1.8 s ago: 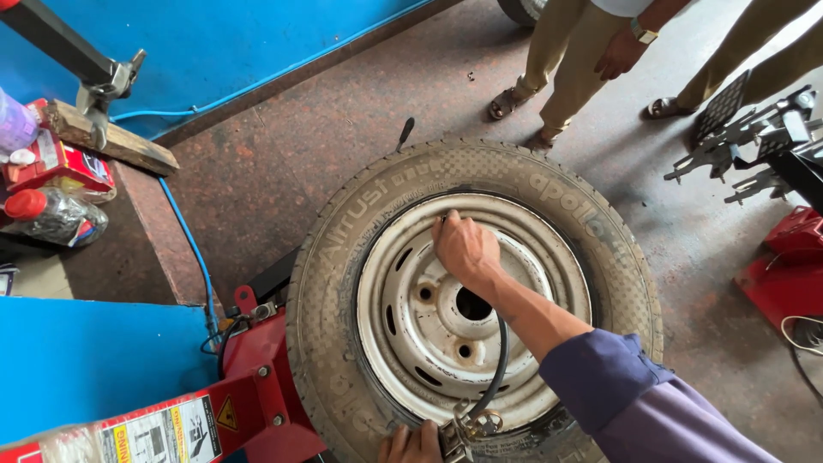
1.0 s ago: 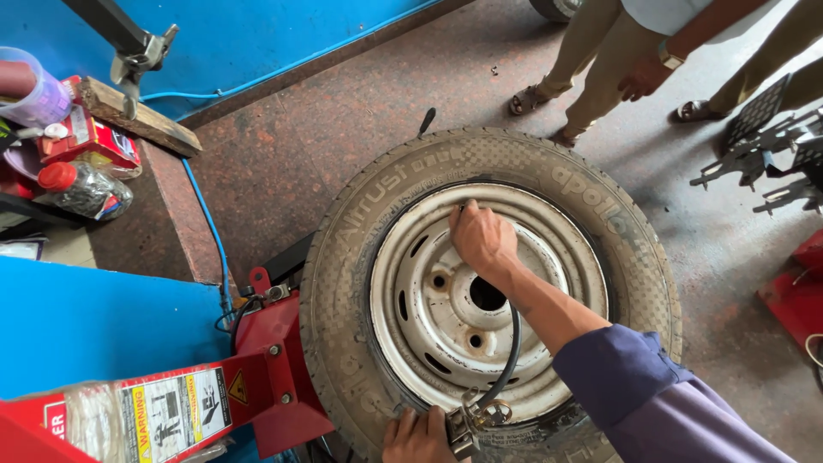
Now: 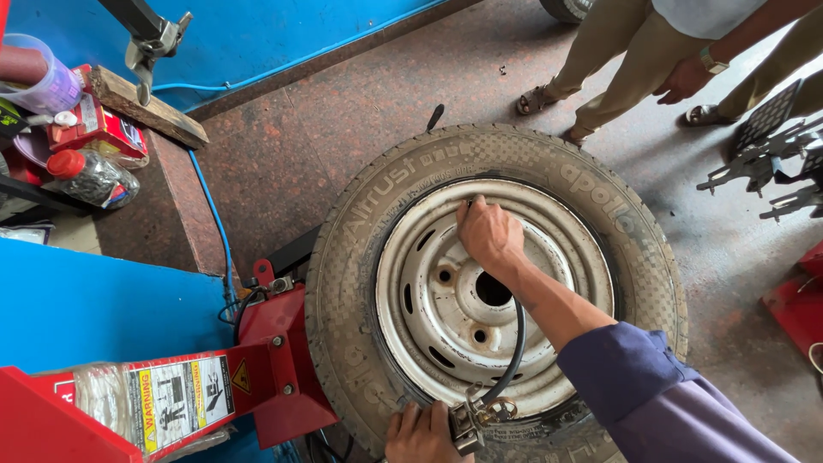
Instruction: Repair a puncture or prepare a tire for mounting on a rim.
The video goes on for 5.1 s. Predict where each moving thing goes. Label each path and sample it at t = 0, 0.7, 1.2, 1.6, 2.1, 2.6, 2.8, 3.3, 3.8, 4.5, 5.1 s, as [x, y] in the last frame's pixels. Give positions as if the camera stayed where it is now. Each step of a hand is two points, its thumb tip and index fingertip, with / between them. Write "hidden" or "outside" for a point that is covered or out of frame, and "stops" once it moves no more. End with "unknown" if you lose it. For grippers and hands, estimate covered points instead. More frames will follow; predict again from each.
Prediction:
left hand: [459, 413]/[444, 425] [456, 428]/[440, 423] [458, 427]/[442, 422] [459, 430]/[443, 423] [460, 428]/[448, 414] [464, 429]/[450, 412] [469, 425]/[450, 413] [446, 425]/[437, 414] [446, 419]/[432, 404] [433, 408]/[421, 399] [469, 422]/[455, 405]

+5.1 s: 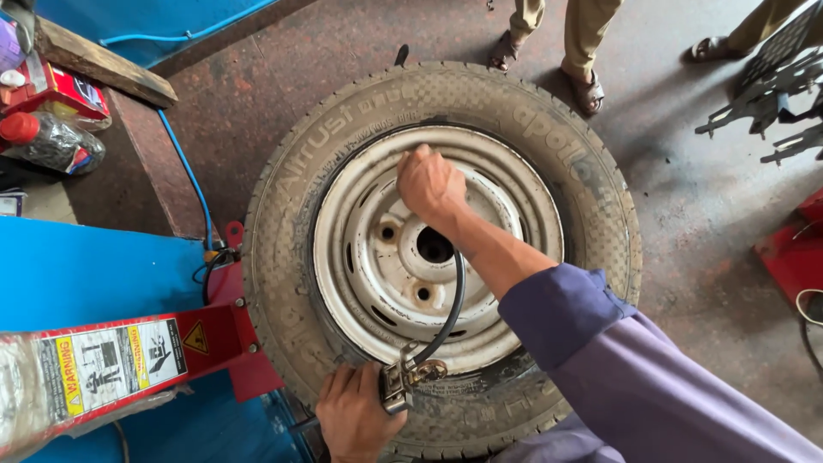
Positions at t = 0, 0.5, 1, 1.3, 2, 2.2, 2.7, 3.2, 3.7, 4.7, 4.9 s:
left hand: [393, 391]/[378, 374] [391, 385]/[376, 374] [391, 386]/[376, 373] [394, 383]/[378, 374] [394, 375]/[373, 356] [394, 373]/[371, 361] [407, 384]/[373, 356] [377, 374]/[374, 357] stops

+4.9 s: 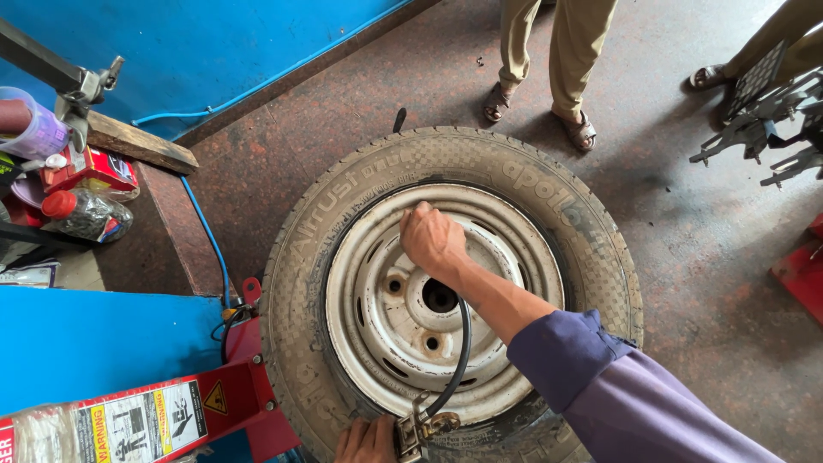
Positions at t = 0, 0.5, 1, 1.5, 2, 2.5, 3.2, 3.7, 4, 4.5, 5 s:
tire inflator gauge with black hose: [432, 423] [433, 422] [434, 421] [428, 415] [420, 401] [436, 392] [439, 385] [437, 388] [444, 391] stops
left hand: [391, 429]/[387, 415] [393, 430]/[389, 415] [395, 429]/[390, 415] [420, 440]/[387, 409] [407, 422]/[386, 417] [422, 418]/[403, 398] [424, 416]/[402, 405] [417, 427]/[401, 413] [423, 424]/[406, 400] [414, 416]/[406, 416] [416, 418]/[409, 414]

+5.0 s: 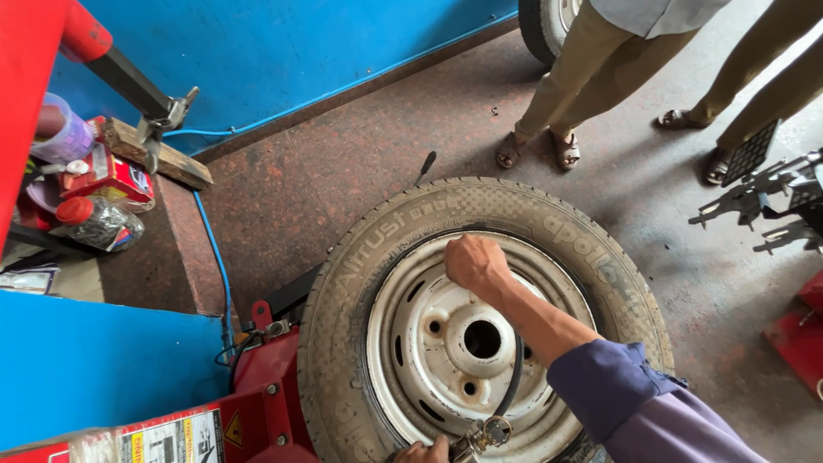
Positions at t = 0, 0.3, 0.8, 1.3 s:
left hand: [448, 454]/[439, 450] [457, 454]/[441, 456] [454, 458]/[442, 445] outside/[443, 443]

